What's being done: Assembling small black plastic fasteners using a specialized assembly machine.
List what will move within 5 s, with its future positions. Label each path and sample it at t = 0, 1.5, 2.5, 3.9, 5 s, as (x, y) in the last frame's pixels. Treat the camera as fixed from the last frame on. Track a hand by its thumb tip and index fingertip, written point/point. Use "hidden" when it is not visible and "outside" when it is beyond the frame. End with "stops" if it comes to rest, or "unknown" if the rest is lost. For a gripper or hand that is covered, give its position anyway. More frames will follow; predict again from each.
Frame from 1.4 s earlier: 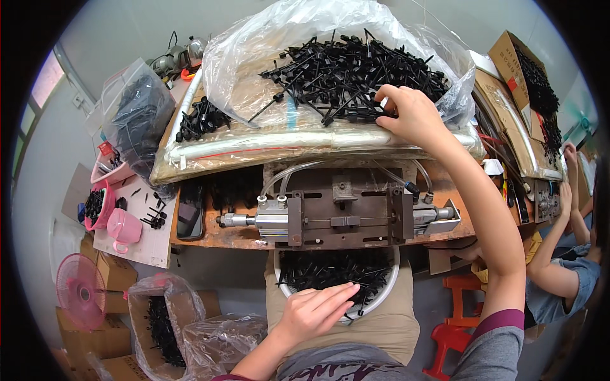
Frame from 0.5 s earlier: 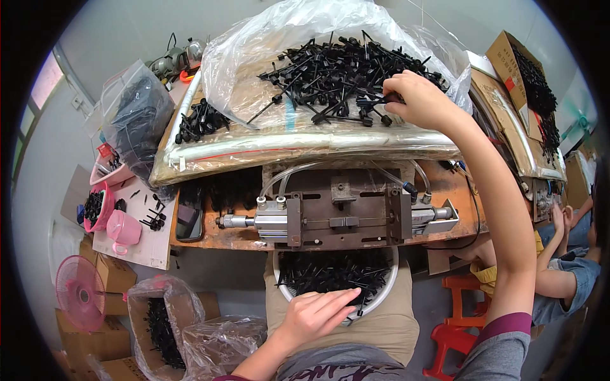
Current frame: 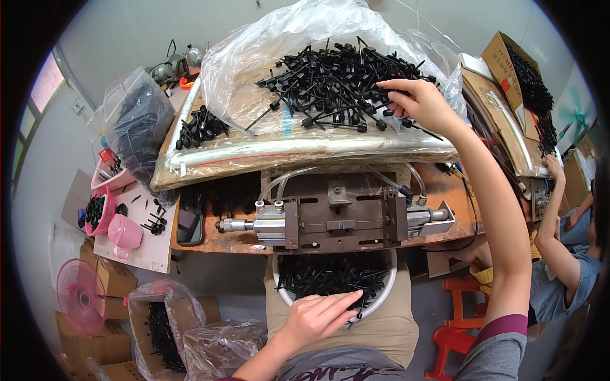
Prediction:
small bunch of black plastic fasteners: (396, 101) (391, 254) (383, 264) (341, 224) hidden
small bunch of black plastic fasteners: hidden hidden hidden (323, 112) (386, 70)
left hand: (353, 312)/(359, 292) (341, 263)/(343, 251) (366, 301)/(376, 281) (340, 261)/(342, 250) (353, 308)/(353, 296)
right hand: (391, 95)/(380, 88) (400, 242)/(396, 228) (391, 238)/(385, 240) (330, 120)/(328, 102) (373, 84)/(368, 74)

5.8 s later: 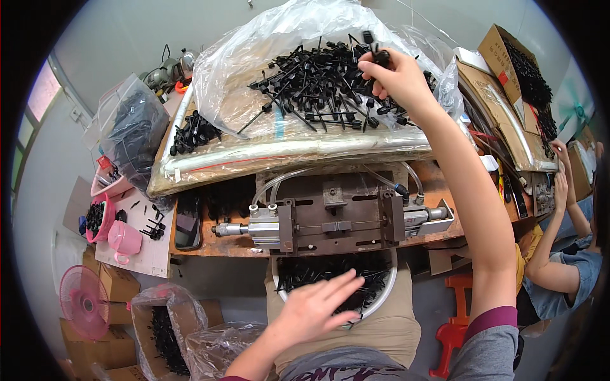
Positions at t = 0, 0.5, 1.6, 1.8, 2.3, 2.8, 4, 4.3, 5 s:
small bunch of black plastic fasteners: (376, 63) (335, 113) (394, 77) (404, 89) (382, 196) (396, 196) (350, 232) (337, 228) (335, 232)
black plastic fastener: hidden (323, 129) (338, 226) (336, 224) (337, 223) (339, 236) hidden hidden hidden
left hand: (355, 315)/(360, 280) (331, 136)/(329, 117) (340, 266)/(343, 254) (337, 263)/(339, 252) (340, 264)/(341, 248) (343, 279)/(343, 263) (343, 279)/(340, 265) (346, 305)/(337, 288) (341, 305)/(336, 299)
right hand: (360, 66)/(363, 63) (344, 115)/(339, 104) (383, 76)/(378, 71) (394, 87)/(389, 80) (388, 187)/(382, 178) (389, 197)/(383, 185) (361, 270)/(359, 257) (349, 267)/(346, 254) (353, 204)/(353, 188)

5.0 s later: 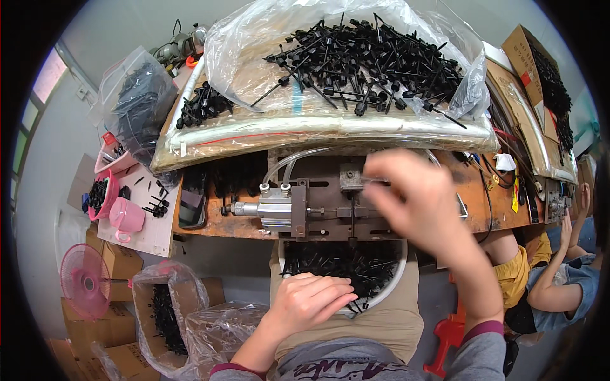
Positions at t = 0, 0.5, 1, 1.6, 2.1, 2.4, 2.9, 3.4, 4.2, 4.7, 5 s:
bunch of black plastic fasteners: hidden (344, 98) (376, 68) (382, 71) (405, 112) (418, 132) (409, 195) (390, 219) (406, 219) (406, 226) (397, 229)
black plastic fastener: hidden hidden hidden hidden (370, 192) (354, 212) (353, 210) (355, 220) hidden hidden hidden
left hand: (350, 296)/(347, 290) (353, 303)/(349, 299) (353, 298)/(350, 293) (342, 137)/(321, 100) (363, 232)/(361, 205) (355, 258)/(355, 244) (354, 251)/(354, 239) (368, 265)/(377, 249) (352, 251)/(354, 237) (355, 253)/(359, 236) (369, 275)/(377, 257)
right hand: (375, 190)/(376, 172) (361, 98)/(343, 84) (376, 58)/(373, 56) (388, 63)/(377, 61) (406, 102)/(395, 103) (417, 123)/(406, 124) (399, 182)/(402, 190) (374, 220)/(378, 233) (397, 220)/(397, 221) (388, 230)/(390, 236) (387, 230)/(382, 232)

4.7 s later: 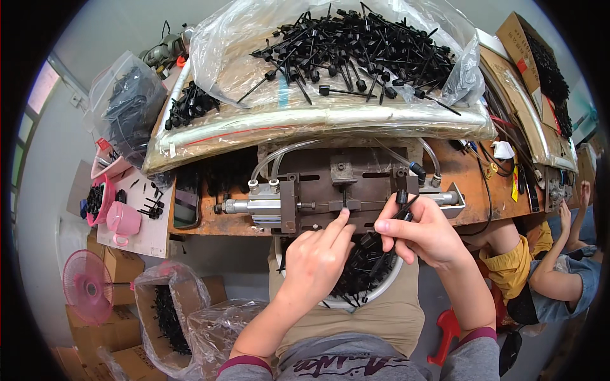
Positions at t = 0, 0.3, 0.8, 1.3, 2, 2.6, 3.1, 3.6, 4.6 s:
bunch of black plastic fasteners: (399, 219) (390, 222) (399, 220) (398, 225) (424, 231) (393, 218) (409, 209) (379, 222) (345, 203)
black plastic fastener: hidden hidden (374, 243) (372, 249) (345, 203) (347, 215) hidden hidden hidden
left hand: (349, 247)/(352, 230) (362, 270)/(370, 251) (362, 294)/(365, 274) (359, 297)/(362, 278) (347, 245)/(348, 233) (370, 279)/(372, 257) (348, 245)/(348, 232) (347, 246)/(347, 234) (343, 292)/(340, 282)
right hand: (380, 223)/(383, 229) (380, 223)/(374, 226) (384, 220)/(376, 226) (380, 228)/(377, 232) (414, 226)/(411, 215) (383, 245)/(379, 230) (398, 247)/(410, 207) (377, 258)/(380, 244) (355, 247)/(353, 233)

